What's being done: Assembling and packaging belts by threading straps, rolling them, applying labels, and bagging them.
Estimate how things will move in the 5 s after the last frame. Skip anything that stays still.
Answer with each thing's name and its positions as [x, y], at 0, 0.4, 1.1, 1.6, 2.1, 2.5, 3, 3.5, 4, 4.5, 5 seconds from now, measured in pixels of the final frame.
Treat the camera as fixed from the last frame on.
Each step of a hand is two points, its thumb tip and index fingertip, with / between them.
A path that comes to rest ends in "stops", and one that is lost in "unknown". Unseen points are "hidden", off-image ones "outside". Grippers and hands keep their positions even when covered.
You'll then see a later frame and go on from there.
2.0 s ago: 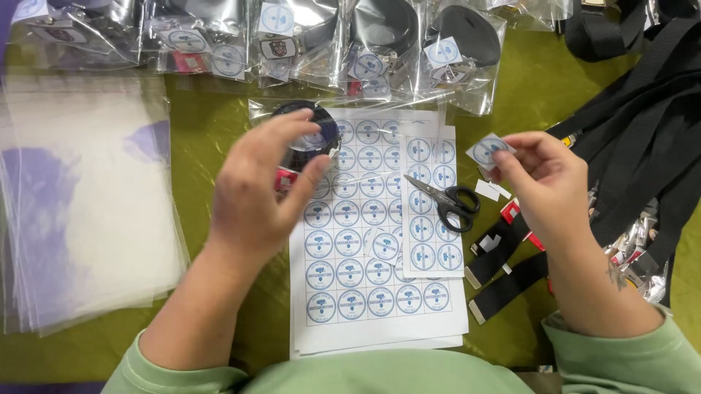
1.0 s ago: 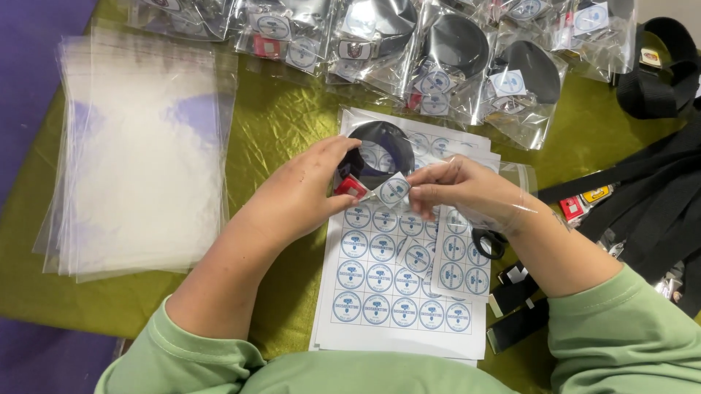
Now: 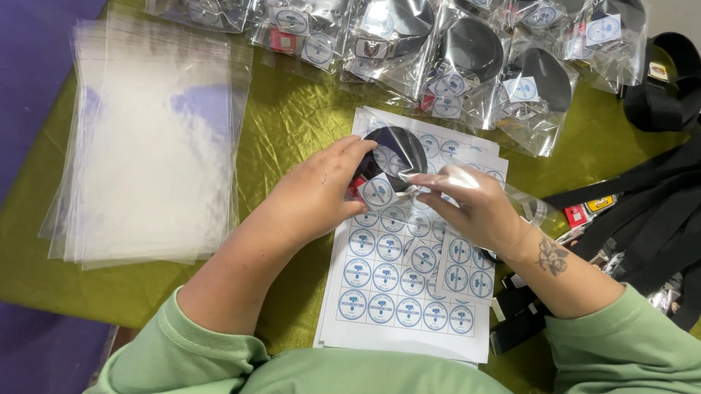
rolled black belt with red tag: [391, 160] [391, 161] [391, 161] [389, 161] [391, 161] [391, 162] [390, 209] [391, 216] [395, 217] [397, 217] [426, 185]
clear plastic bag: [440, 182] [447, 187] [438, 190] [434, 192] [448, 187] [451, 172] [411, 195] [407, 198] [412, 198] [415, 197] [475, 153]
small square logo label: [377, 192] [379, 196] [374, 194] [361, 193] [362, 190] [375, 195] hidden hidden hidden hidden hidden
left hand: [360, 209]/[371, 145] [359, 210]/[371, 144] [359, 212]/[370, 145] [359, 212]/[368, 146] [352, 208]/[366, 141] [390, 214]/[365, 148] [376, 144]/[346, 150] [377, 163]/[374, 167] [384, 174]/[380, 168] [379, 169]/[376, 169] [388, 132]/[385, 135]
right hand: [419, 197]/[411, 181] [427, 202]/[398, 194] [423, 200]/[386, 193] [417, 215]/[376, 189] [438, 193]/[402, 185] [557, 190]/[534, 159] [481, 209]/[473, 187] [457, 186]/[449, 180] [453, 189]/[446, 188] [456, 188]/[449, 189] [521, 180]/[511, 180]

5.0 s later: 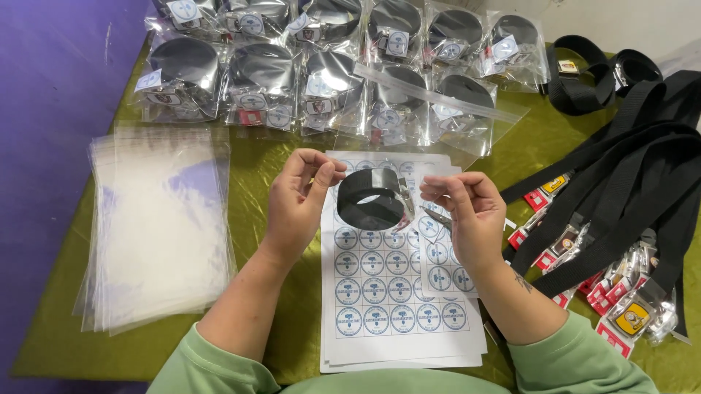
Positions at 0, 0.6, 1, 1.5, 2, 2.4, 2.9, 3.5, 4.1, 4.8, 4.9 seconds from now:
rolled black belt with red tag: [372, 199] [373, 206] [375, 207] [373, 209] [371, 207] [371, 207] [371, 208] [370, 209] [390, 179] [378, 182] [379, 182]
clear plastic bag: [389, 164] [384, 170] [388, 169] [386, 172] [382, 178] [383, 182] [382, 196] [377, 203] [390, 179] [385, 189] [385, 189]
left hand: [330, 165]/[331, 168] [342, 171]/[342, 168] [337, 166]/[338, 162] [333, 166]/[331, 158] [334, 167]/[334, 158] [335, 169]/[337, 156] [333, 169]/[337, 163] [342, 176]/[341, 162] [366, 195]/[368, 155] [350, 177]/[357, 170] [350, 176]/[356, 167]
right hand: [452, 179]/[446, 181] [449, 182]/[447, 175] [450, 182]/[448, 175] [451, 180]/[461, 164] [448, 182]/[448, 172] [443, 183]/[445, 166] [444, 181]/[440, 170] [444, 188]/[436, 183] [451, 183]/[447, 183] [432, 181]/[408, 183] [425, 185]/[404, 184]

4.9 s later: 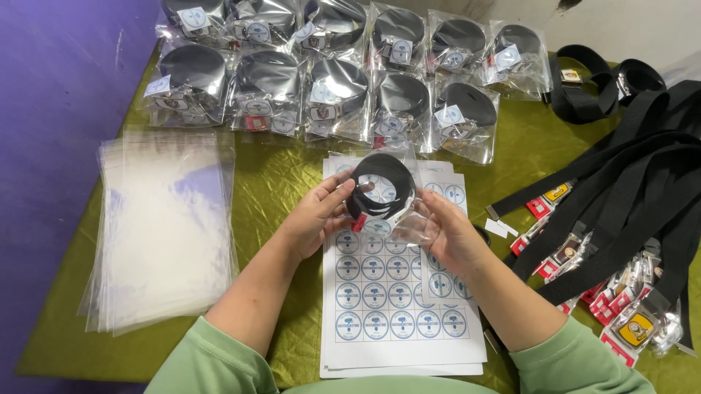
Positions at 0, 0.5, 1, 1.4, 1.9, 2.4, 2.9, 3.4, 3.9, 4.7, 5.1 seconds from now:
rolled black belt with red tag: [380, 189] [385, 194] [572, 95] [536, 125] [524, 127] [518, 127] stops
clear plastic bag: [387, 196] [386, 201] [579, 100] [537, 131] [526, 133] [519, 134] stops
small square logo label: [377, 228] [441, 192] [538, 139] [525, 148] [512, 150] stops
left hand: [352, 183]/[358, 174] [361, 191]/[357, 174] [353, 189]/[354, 176] [359, 192]/[360, 182] [360, 195]/[362, 185] [363, 200]/[360, 186] [374, 227]/[356, 191] [373, 229]/[355, 189] [368, 216]/[345, 179] [366, 217]/[344, 173] [365, 216]/[342, 178]
right hand: [426, 192]/[405, 191] [402, 212]/[401, 191] [577, 125]/[580, 119] [548, 134]/[551, 137] [536, 137]/[539, 137] [542, 123]/[563, 114] [502, 136]/[517, 116] [498, 135]/[514, 116] [497, 135]/[516, 116] [512, 135]/[539, 107] [421, 215]/[435, 180]

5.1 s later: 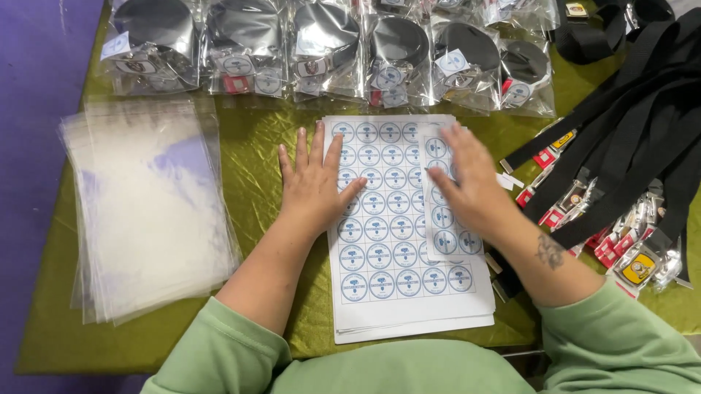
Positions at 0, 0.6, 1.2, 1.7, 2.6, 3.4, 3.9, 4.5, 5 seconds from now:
black belt with silver buckle: [553, 134] [575, 122] [585, 114] [527, 184] [504, 157] [528, 180] [488, 157] [448, 95] outside
left hand: [365, 176]/[338, 137] [364, 178]/[338, 132] [400, 192]/[395, 152] [403, 195]/[405, 194] [376, 166]/[367, 151] [423, 220]/[419, 200] [368, 160]/[367, 158] [280, 122]/[280, 120] [432, 35]/[434, 19]
right hand: [427, 170]/[438, 132] [536, 161]/[514, 138] [558, 143]/[552, 140] [430, 194]/[427, 186] [490, 153]/[481, 135] [443, 193]/[428, 181] [495, 151]/[488, 141] [590, 128]/[584, 119] [520, 98]/[496, 103]

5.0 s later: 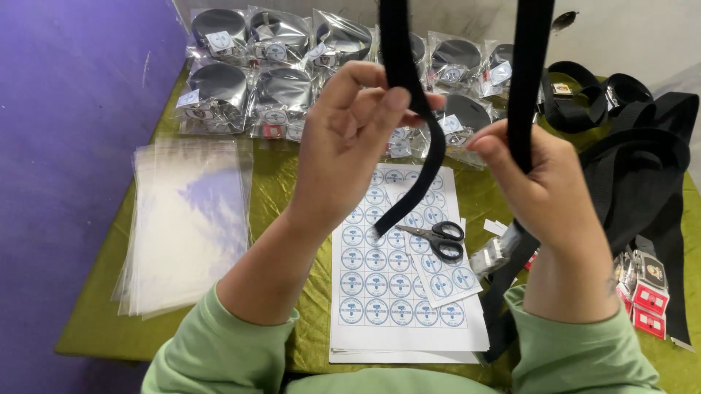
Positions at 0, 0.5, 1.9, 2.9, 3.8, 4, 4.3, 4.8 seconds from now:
black belt with silver buckle: [526, 66] [534, 104] [499, 155] [430, 189] [431, 158] [422, 144] [419, 154] [418, 153]
left hand: [401, 103]/[404, 94] [461, 199]/[459, 161] [350, 197]/[344, 197] [356, 183]/[368, 183] [393, 162]/[405, 136] [378, 156]/[390, 126] [388, 161]/[397, 144] [396, 171]/[418, 104]
right hand: [480, 148]/[468, 152] [499, 122]/[466, 129] [538, 166]/[546, 155] [414, 198]/[407, 178] [410, 162]/[412, 138] [448, 147]/[435, 134] [446, 158]/[433, 151] [435, 155]/[432, 146]

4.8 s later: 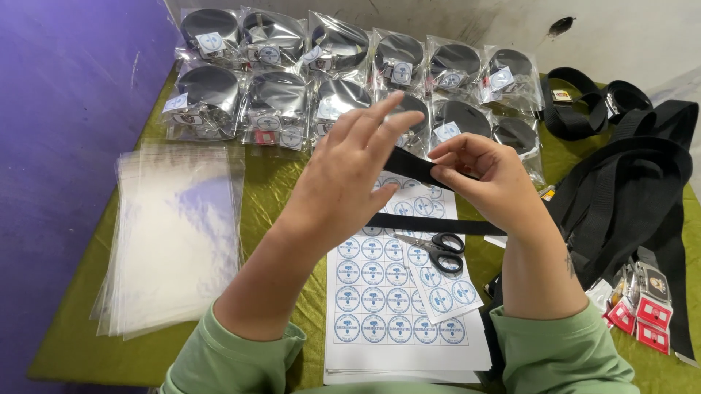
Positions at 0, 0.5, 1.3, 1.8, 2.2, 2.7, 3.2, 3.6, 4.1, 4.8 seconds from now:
black belt with silver buckle: [416, 167] [429, 155] [406, 151] [401, 153] [409, 140] [423, 170] [429, 163] [426, 162] [428, 174] [426, 148]
left hand: [394, 187]/[418, 117] [404, 158]/[410, 139] [421, 162]/[411, 138] [377, 135]/[415, 120] [389, 123]/[412, 116] [407, 189]/[400, 150] [403, 183]/[404, 152] [413, 206]/[411, 145] [423, 178]/[420, 143] [407, 165]/[412, 134]
right hand: [434, 170]/[431, 160] [443, 161]/[440, 141] [414, 161]/[420, 145] [397, 172]/[412, 140] [423, 162]/[432, 136] [431, 173]/[427, 153] [441, 163]/[435, 136] [453, 157]/[443, 133] [439, 167]/[428, 142] [433, 168]/[435, 132]

